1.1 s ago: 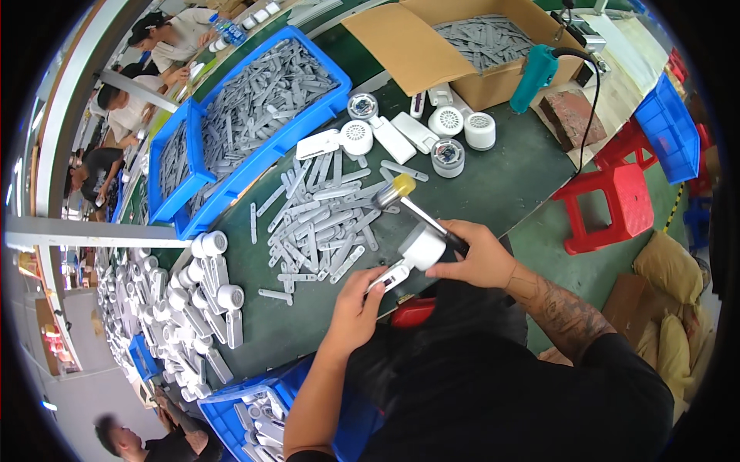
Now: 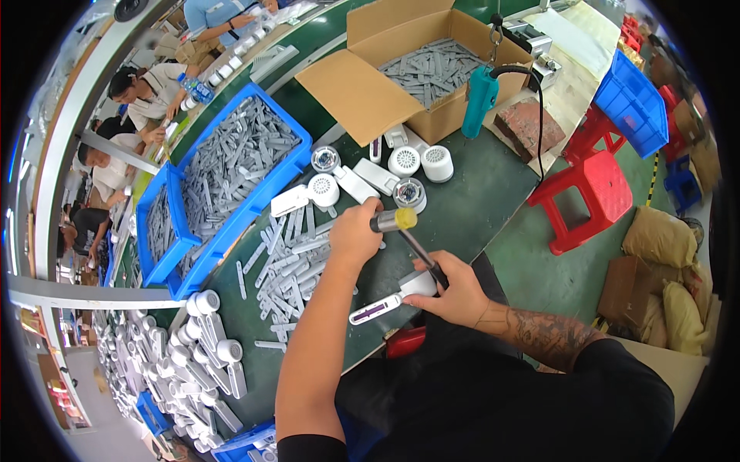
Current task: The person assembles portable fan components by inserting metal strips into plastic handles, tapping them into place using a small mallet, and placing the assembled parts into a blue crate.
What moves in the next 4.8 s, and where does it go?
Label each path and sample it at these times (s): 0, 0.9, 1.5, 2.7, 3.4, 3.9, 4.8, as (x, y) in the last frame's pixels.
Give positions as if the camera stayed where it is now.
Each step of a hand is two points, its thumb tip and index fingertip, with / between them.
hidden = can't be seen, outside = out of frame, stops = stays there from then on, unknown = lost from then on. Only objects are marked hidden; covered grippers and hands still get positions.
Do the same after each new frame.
small yellow-tipped mallet: (415, 245) (367, 229) (379, 249) (389, 307) (376, 314) (433, 235) (413, 239)
white portable fan: (399, 297) (383, 280) (383, 281) (385, 279) (388, 276) (283, 310) hidden
grey strip: hidden (362, 299) (358, 299) (371, 295) (371, 295) (278, 337) hidden
left hand: (381, 222)/(378, 217) (371, 294)/(368, 288) (374, 294)/(369, 285) (368, 313)/(355, 305) (370, 309)/(337, 293) (282, 346)/(263, 335) (151, 367)/(146, 367)
right hand: (408, 302)/(420, 267) (389, 278)/(394, 250) (414, 273)/(406, 248) (439, 315)/(412, 297) (424, 319)/(394, 304) (453, 250)/(442, 229) (441, 239)/(431, 212)

